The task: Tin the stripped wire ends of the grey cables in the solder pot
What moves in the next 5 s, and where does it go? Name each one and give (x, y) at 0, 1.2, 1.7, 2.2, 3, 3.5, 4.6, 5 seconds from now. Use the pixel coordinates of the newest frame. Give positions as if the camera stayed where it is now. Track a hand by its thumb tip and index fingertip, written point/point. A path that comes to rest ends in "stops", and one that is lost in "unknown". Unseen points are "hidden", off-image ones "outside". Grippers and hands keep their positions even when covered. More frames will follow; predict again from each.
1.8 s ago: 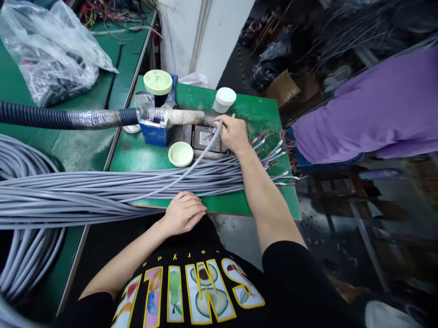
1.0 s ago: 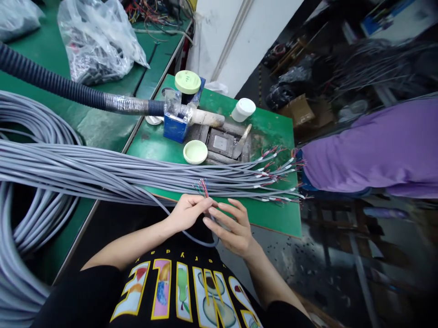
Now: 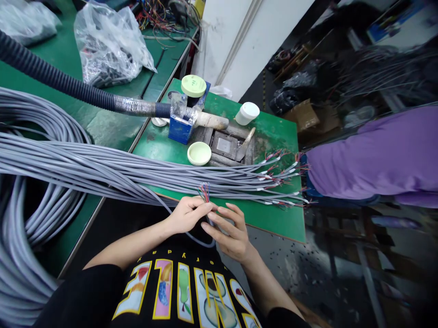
grey cable with stripped wire ends: (207, 245) (207, 249) (207, 250) (219, 236) hidden hidden hidden hidden
grey cable with stripped wire ends: hidden hidden hidden hidden (280, 226) (219, 250) (214, 244) (211, 245)
left hand: (213, 204)/(218, 213) (217, 204)/(221, 210) (218, 208)/(222, 209) (211, 205)/(215, 202) (221, 218)/(224, 209) (222, 199)/(216, 206) (206, 178)/(201, 179) (196, 176)/(191, 177)
right hand: (216, 228)/(202, 228) (216, 230)/(202, 229) (215, 234)/(201, 231) (252, 245)/(240, 235) (329, 218)/(316, 202) (218, 220)/(208, 213) (212, 201)/(204, 200) (207, 197)/(199, 196)

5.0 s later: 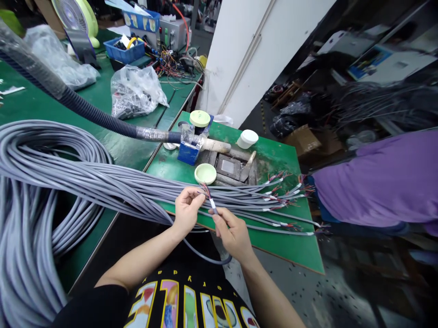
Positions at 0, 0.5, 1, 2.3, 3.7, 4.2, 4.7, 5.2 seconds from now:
grey cable with stripped wire ends: (220, 262) (220, 261) (221, 258) (216, 248) (239, 227) (239, 227) (233, 226) (232, 227)
left hand: (204, 193)/(200, 195) (203, 193)/(200, 196) (204, 187)/(202, 188) (200, 188)/(198, 189) (198, 194)/(199, 184) (198, 194)/(199, 184) (197, 194)/(199, 184) (204, 186)/(215, 169)
right hand: (215, 214)/(207, 214) (212, 212)/(206, 212) (209, 210)/(203, 207) (205, 190)/(203, 192) (240, 164)/(240, 165) (238, 166)/(238, 167) (214, 167)/(215, 171) (210, 170)/(210, 173)

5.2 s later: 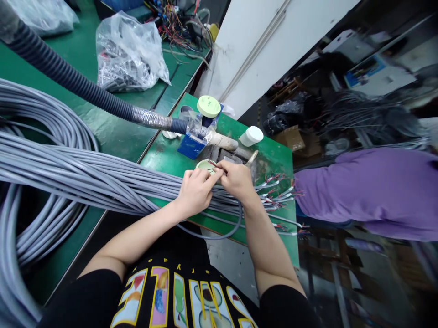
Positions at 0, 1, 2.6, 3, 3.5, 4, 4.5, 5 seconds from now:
grey cable with stripped wire ends: (233, 232) (232, 229) (245, 240) (235, 270) (232, 271) (228, 286) (221, 266) (222, 255)
left hand: (208, 188)/(223, 170) (189, 187)/(194, 185) unknown
right hand: (215, 169)/(213, 171) (219, 164)/(219, 165) (244, 187)/(242, 194) (234, 204)/(230, 208) (239, 218)/(239, 191) (249, 221)/(239, 220) (269, 208)/(263, 213) (243, 212)/(238, 221)

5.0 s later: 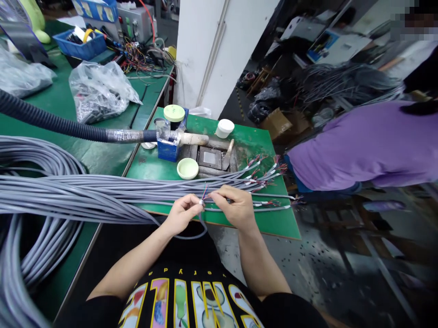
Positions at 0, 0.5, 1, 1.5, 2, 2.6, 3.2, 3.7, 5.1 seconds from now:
grey cable with stripped wire ends: (202, 235) (210, 256) (223, 213) (216, 208) (230, 188) (229, 177) (209, 237) (200, 252) (201, 244)
left hand: (204, 205)/(201, 207) (191, 190)/(195, 192) (165, 186)/(166, 185) (165, 188)/(167, 188) (162, 188)/(164, 188) (164, 188)/(166, 189) (182, 191)/(191, 189) (181, 199)/(189, 207) (206, 208)/(200, 215)
right hand: (211, 193)/(210, 202) (198, 209)/(190, 201) (200, 156)/(195, 156) (188, 156)/(186, 157) (222, 141)/(218, 143) (221, 143)/(219, 144) (196, 202)/(186, 195) (194, 224)/(179, 223) (201, 218)/(200, 230)

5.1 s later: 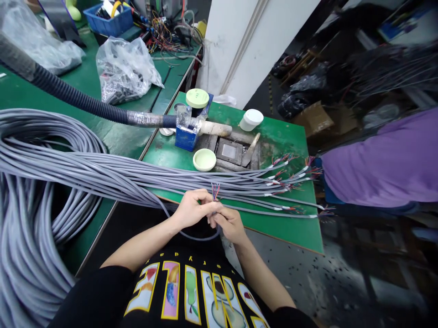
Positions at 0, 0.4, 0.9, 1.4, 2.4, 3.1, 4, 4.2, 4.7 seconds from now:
grey cable with stripped wire ends: (211, 238) (213, 240) (214, 232) (221, 224) (241, 207) (215, 229) stops
left hand: (221, 203)/(212, 209) (218, 190)/(213, 189) (215, 187)/(209, 189) (212, 183)/(210, 184) (204, 185)/(205, 187) (230, 207)/(227, 206) (226, 210)/(223, 212) (221, 204)/(221, 200) (220, 205)/(217, 204)
right hand: (213, 212)/(211, 224) (215, 212)/(209, 217) (211, 215)/(208, 203) (228, 175)/(226, 183) (239, 151)/(241, 156) (275, 249)/(267, 255) (222, 222)/(217, 228) (226, 218)/(219, 222) (224, 226)/(218, 231)

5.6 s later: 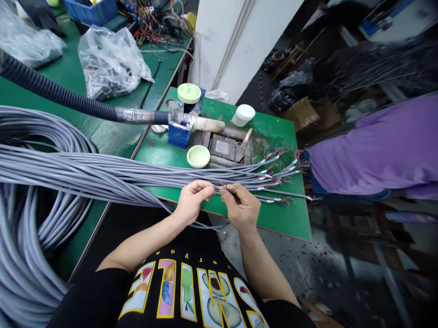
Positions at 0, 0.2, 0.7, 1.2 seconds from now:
grey cable with stripped wire ends: (220, 226) (219, 225) (214, 223) (222, 215)
left hand: (215, 188)/(212, 188) (213, 188)/(211, 189) (206, 180)/(203, 183) (204, 184)/(205, 181)
right hand: (221, 189)/(218, 192) (220, 187)/(217, 187) (212, 179)/(209, 180) (206, 157)/(208, 165)

